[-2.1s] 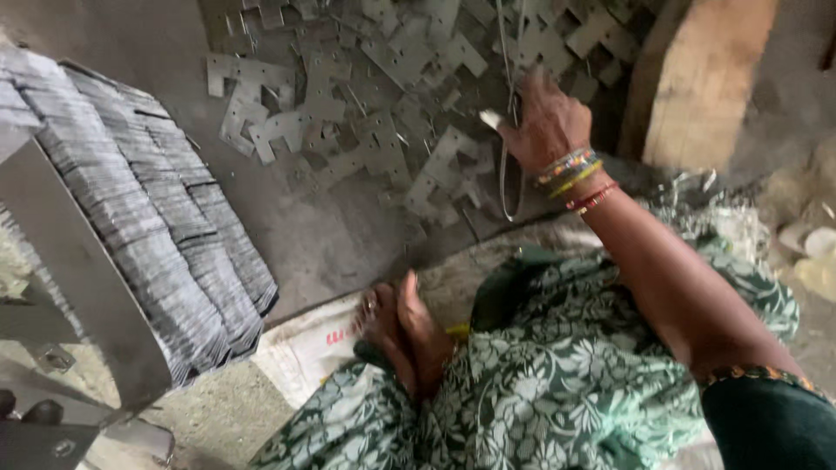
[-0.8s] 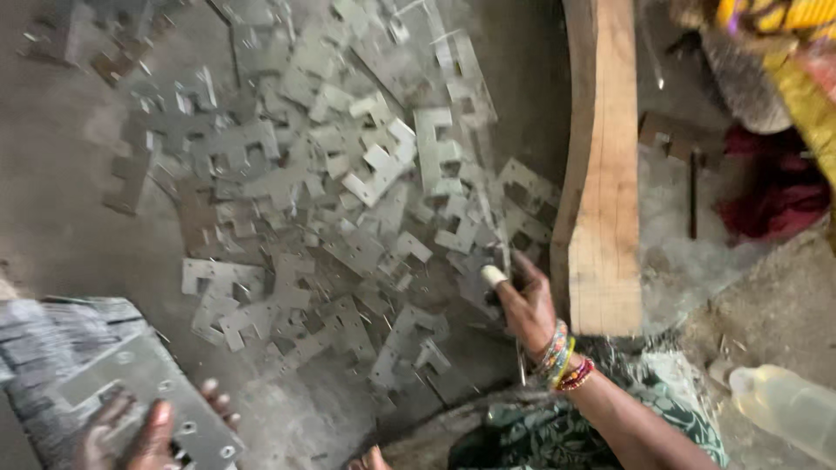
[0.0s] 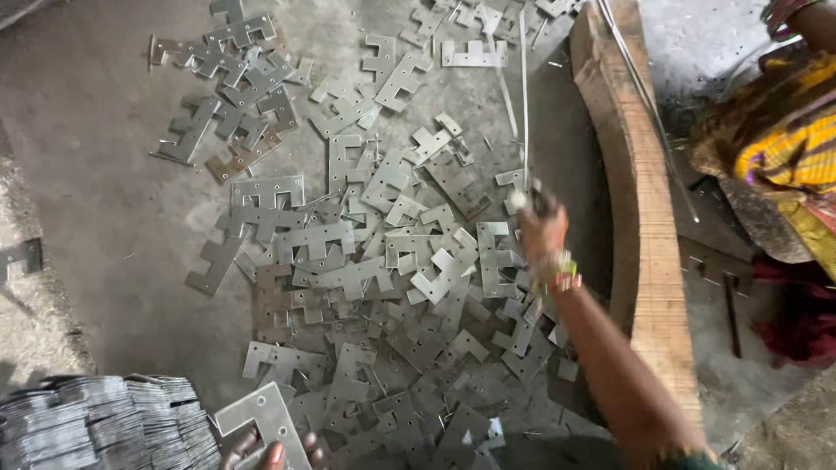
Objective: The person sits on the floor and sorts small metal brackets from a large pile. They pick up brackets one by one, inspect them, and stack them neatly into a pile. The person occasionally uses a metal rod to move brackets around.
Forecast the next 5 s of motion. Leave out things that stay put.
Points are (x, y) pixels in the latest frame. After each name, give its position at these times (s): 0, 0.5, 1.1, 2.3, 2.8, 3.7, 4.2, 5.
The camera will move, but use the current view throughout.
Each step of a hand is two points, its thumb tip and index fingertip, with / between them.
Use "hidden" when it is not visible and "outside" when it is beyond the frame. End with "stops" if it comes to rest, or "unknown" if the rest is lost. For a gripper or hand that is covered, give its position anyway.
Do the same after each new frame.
bent metal rod: (522, 150) (537, 35) outside (305, 136) (191, 180) outside outside outside
handful of E-shaped metal brackets: (265, 431) (253, 424) (255, 427) outside (249, 447) outside outside outside
left hand: (277, 434)/(274, 408) (286, 429)/(281, 407) (280, 428)/(273, 406) outside/(196, 446) (248, 442)/(238, 416) outside/(223, 453) outside outside
right hand: (518, 205)/(536, 189) (547, 83)/(544, 91) (501, 48)/(508, 33) (404, 157)/(407, 130) (378, 166)/(389, 144) (527, 323)/(522, 294) (475, 316)/(468, 297) (693, 385)/(674, 359)

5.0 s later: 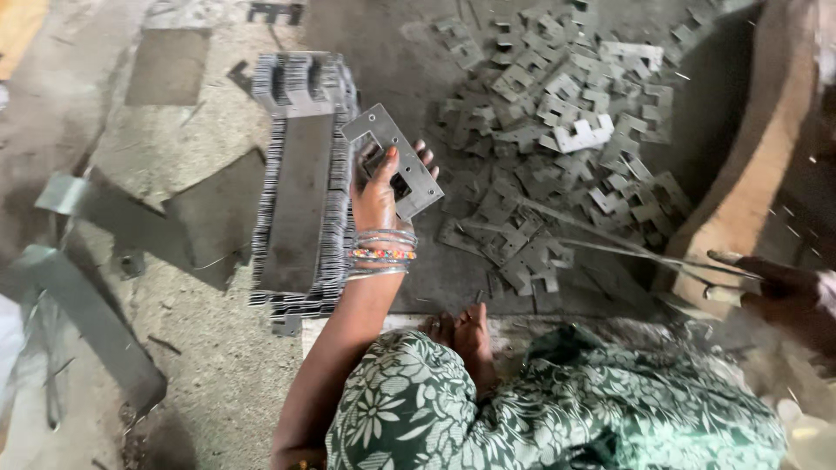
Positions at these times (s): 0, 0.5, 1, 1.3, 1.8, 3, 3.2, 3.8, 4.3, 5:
bent metal rod: (640, 255) (689, 159) (651, 149) (644, 167) stops
handful of E-shaped metal brackets: (393, 161) (420, 215) (422, 234) (403, 251) (437, 245) (459, 246) (466, 247) (462, 241) (465, 242) (438, 238)
left hand: (395, 150)/(382, 138) (423, 206)/(423, 197) (425, 225)/(428, 220) (405, 241)/(409, 236) (436, 238)/(443, 235) (452, 232)/(468, 232) (463, 230)/(479, 232) (463, 224)/(472, 220) (467, 229)/(469, 217) (423, 221)/(440, 216)
right hand: (744, 297)/(736, 278) (655, 223)/(675, 214) (634, 215)/(641, 203) (652, 204)/(692, 176) (586, 232)/(596, 209) (600, 227)/(588, 214) (602, 227)/(582, 213) (604, 217)/(580, 212) (539, 202)/(566, 185) (503, 218)/(490, 205)

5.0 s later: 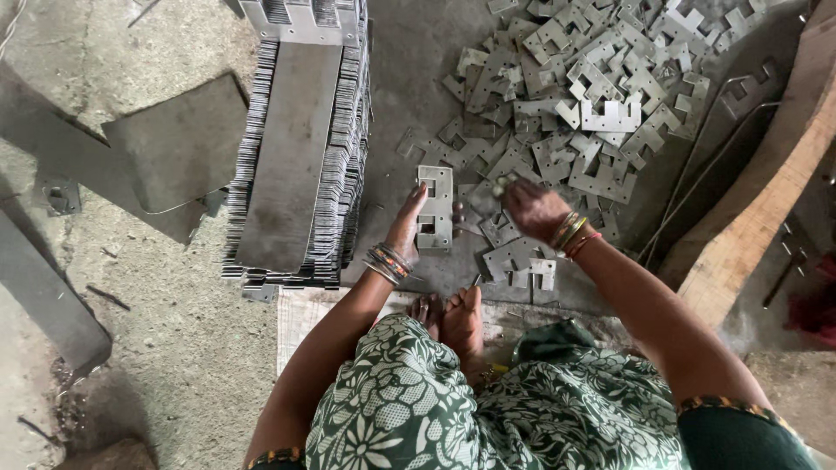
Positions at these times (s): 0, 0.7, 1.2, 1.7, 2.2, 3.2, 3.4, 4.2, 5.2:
handful of E-shaped metal brackets: (435, 208) (447, 214) (441, 229) (431, 220) (431, 212) (428, 224) (425, 228) (446, 227) (442, 230)
left hand: (422, 187)/(439, 183) (425, 184)/(454, 186) (410, 190)/(454, 206) (402, 182)/(440, 193) (419, 196)/(431, 189) (401, 189)/(426, 194) (403, 187)/(441, 197) (438, 204)/(460, 206) (420, 204)/(424, 206)
right hand: (509, 196)/(498, 179) (537, 211)/(518, 205) (507, 185)/(483, 168) (524, 188)/(517, 163) (502, 212)/(485, 186) (485, 215)/(485, 195) (512, 201)/(508, 182) (536, 252)/(534, 229) (588, 247)/(581, 227)

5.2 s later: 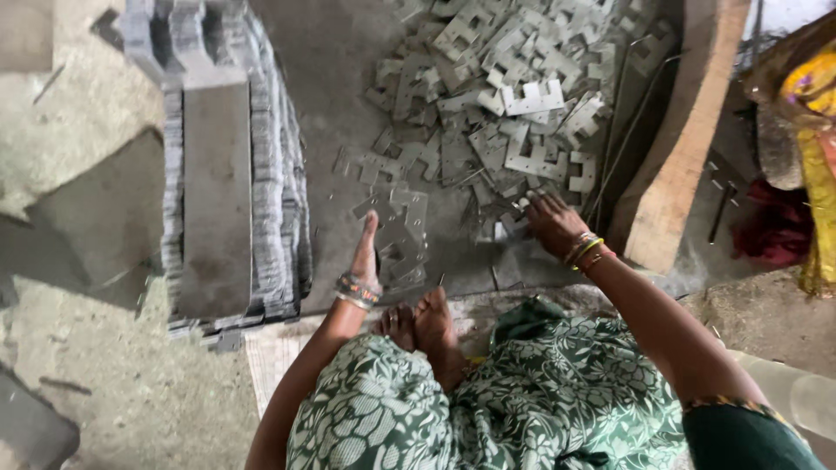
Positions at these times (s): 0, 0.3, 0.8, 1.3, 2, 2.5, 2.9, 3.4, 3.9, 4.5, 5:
handful of E-shaped metal brackets: (398, 238) (403, 229) (417, 220) (424, 214) (413, 211) (415, 213) (408, 221) (400, 224) (399, 224) (321, 111) (217, 49)
E-shaped metal bracket: (536, 154) (536, 154) (536, 154) (520, 154) (630, 129) stops
left hand: (369, 217)/(377, 218) (388, 214)/(406, 215) (393, 193)/(392, 191) (410, 183)/(434, 189) (397, 189)/(406, 187) (394, 186)/(412, 187) (393, 189)/(404, 181) (375, 189)/(398, 176) (379, 181)/(402, 181) (267, 135)/(295, 98) (228, 115)/outside
right hand: (540, 223)/(529, 205) (518, 201)/(512, 181) (561, 183)/(586, 175) (524, 179)/(531, 153) (493, 178)/(502, 166) (503, 186)/(496, 160) (520, 198)/(507, 165) (503, 195)/(503, 170) (459, 219)/(448, 205) (329, 137)/(310, 52) (273, 97)/(284, 29)

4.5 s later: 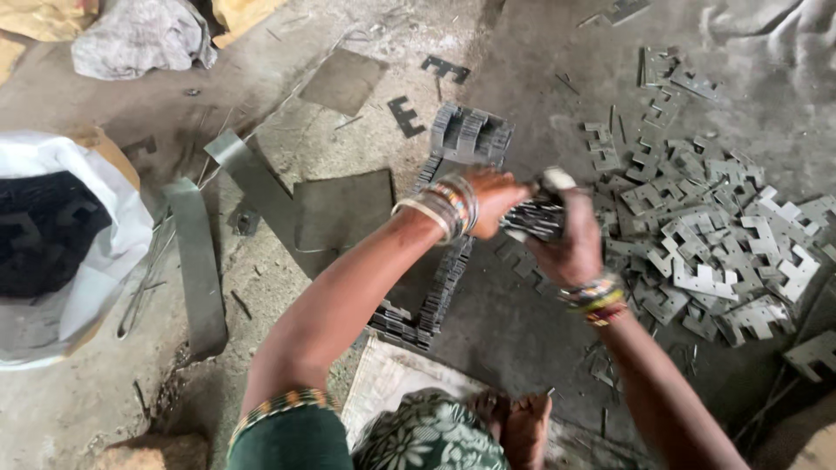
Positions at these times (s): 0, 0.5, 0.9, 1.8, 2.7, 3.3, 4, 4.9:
handful of E-shaped metal brackets: (533, 217) (473, 150) (468, 146) (473, 144) (471, 147) (467, 140) (465, 149) (465, 149)
left hand: (483, 215)/(514, 200) (455, 191)/(439, 103) (462, 174)/(426, 99) (464, 174)/(445, 101) (452, 178)/(437, 100) (460, 151)/(434, 98) (562, 228)/(549, 209) (519, 315)/(519, 264)
right hand: (531, 236)/(558, 180) (488, 191)/(525, 154) (465, 188)/(523, 149) (470, 194)/(502, 148) (469, 198)/(512, 156) (557, 411)/(544, 381) (660, 395)/(675, 382) (674, 313)/(693, 280)

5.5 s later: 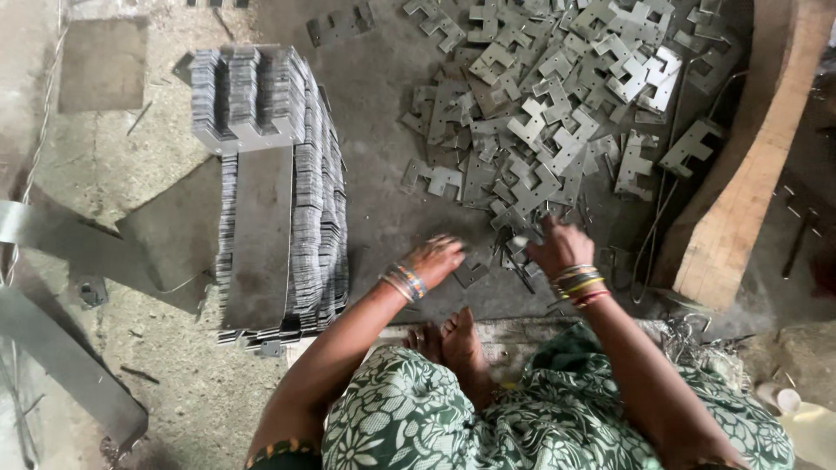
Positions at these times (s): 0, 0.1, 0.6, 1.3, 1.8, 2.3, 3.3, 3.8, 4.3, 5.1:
handful of E-shaped metal brackets: (466, 268) (467, 263) (451, 234) (447, 220) (450, 227) (458, 229) (457, 226) (455, 227) (452, 229) (444, 217)
left hand: (458, 255)/(461, 249) (463, 253)/(473, 246) (474, 243)/(471, 220) (449, 192)/(451, 187) (459, 226)/(434, 206) (452, 202)/(458, 199) (431, 189)/(469, 193) (453, 195)/(465, 195) (449, 202)/(458, 193) (421, 183)/(452, 185)
right hand: (533, 241)/(549, 224) (519, 243)/(534, 217) (547, 217)/(553, 200) (520, 197)/(516, 183) (584, 171)/(555, 144) (563, 207)/(558, 191) (564, 167)/(588, 154) (542, 156)/(581, 147) (560, 149)/(590, 152) (521, 163)/(521, 146)

